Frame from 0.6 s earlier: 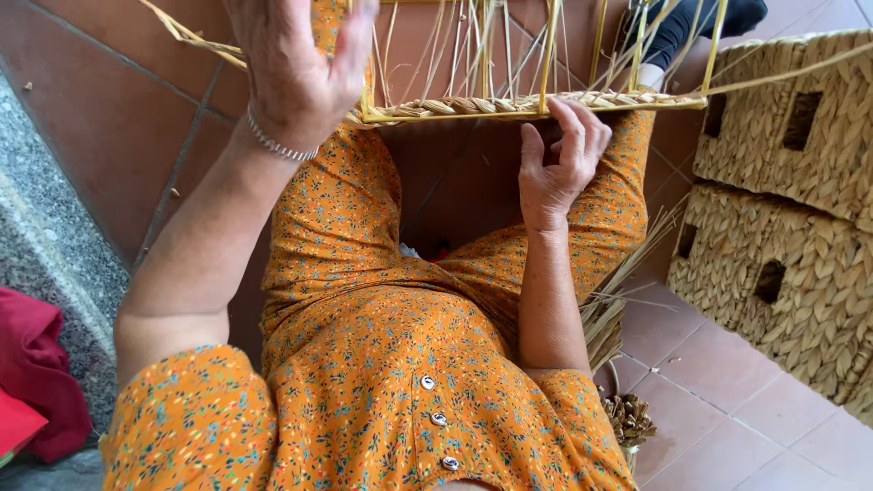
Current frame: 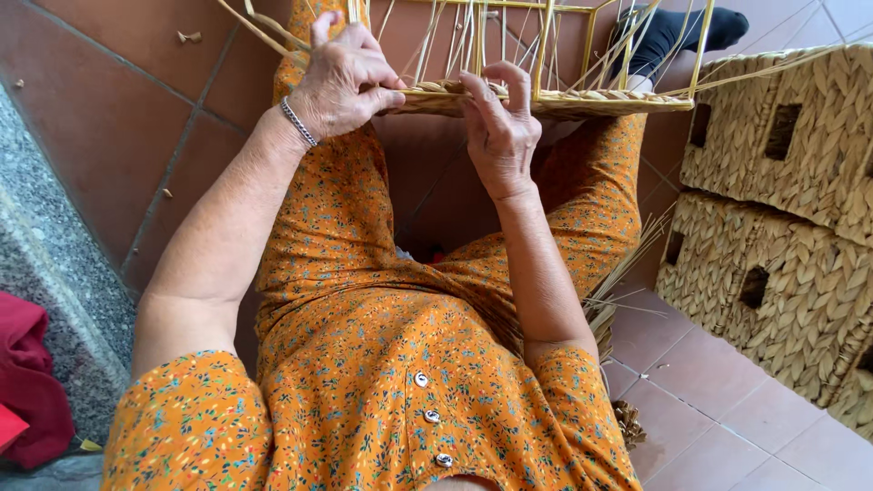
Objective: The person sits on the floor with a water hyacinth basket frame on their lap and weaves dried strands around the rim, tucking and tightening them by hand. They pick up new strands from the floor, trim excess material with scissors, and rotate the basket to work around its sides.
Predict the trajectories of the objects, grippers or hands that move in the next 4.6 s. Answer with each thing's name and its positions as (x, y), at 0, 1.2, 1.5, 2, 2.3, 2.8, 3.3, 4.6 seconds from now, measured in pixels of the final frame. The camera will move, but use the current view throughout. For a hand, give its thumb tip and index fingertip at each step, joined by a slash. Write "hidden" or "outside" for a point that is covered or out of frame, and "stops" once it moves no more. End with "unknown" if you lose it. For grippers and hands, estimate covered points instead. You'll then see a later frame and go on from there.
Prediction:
yellow wire basket frame with woven rim: (518, 57) (515, 42) (521, 28) (531, 17) (528, 14) (524, 8) (527, 11) (538, 19)
long dried water hyacinth strand: (252, 29) (252, 29) (252, 29) (207, 38) (166, 62) (153, 81) (116, 78) (345, 3)
short thick water hyacinth strand: (277, 27) (277, 27) (277, 27) (230, 28) (284, 50) (284, 50) (192, 58) (418, 157)
left hand: (402, 101)/(396, 94) (349, 85)/(352, 72) (328, 71)/(342, 84) (334, 58)/(330, 57) (316, 74)/(323, 70) (352, 79)/(339, 74) (360, 102)/(352, 80) (380, 38)/(391, 34)
right hand: (468, 99)/(464, 73) (479, 105)/(478, 91) (431, 98)/(421, 77) (431, 84)/(435, 83) (428, 86)/(431, 83) (392, 78)/(381, 61) (388, 102)/(383, 86) (399, 116)/(386, 100)

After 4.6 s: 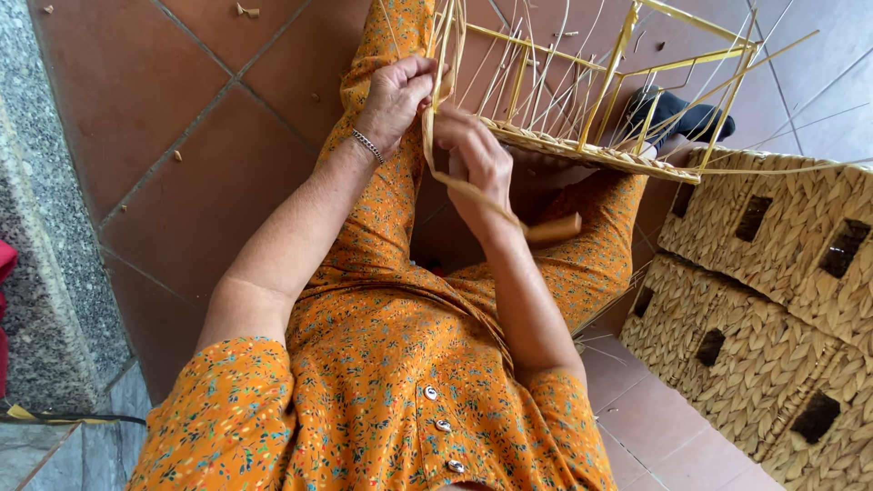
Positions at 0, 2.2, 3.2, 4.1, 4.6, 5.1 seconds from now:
yellow wire basket frame with woven rim: (584, 93) (562, 111) (560, 115) (563, 112) stops
long dried water hyacinth strand: (457, 48) hidden hidden hidden hidden (441, 189)
short thick water hyacinth strand: (457, 184) (410, 96) hidden hidden hidden (462, 109)
left hand: (436, 70)/(445, 69) (424, 54)/(415, 52) (416, 110)/(421, 111) (426, 110)/(429, 105) (432, 111)/(452, 90) (424, 125)/(419, 105)
right hand: (448, 145)/(442, 129) (394, 147)/(418, 104) (431, 132)/(423, 143) (432, 136)/(428, 135) (431, 144)/(428, 153) (437, 231)/(438, 232)

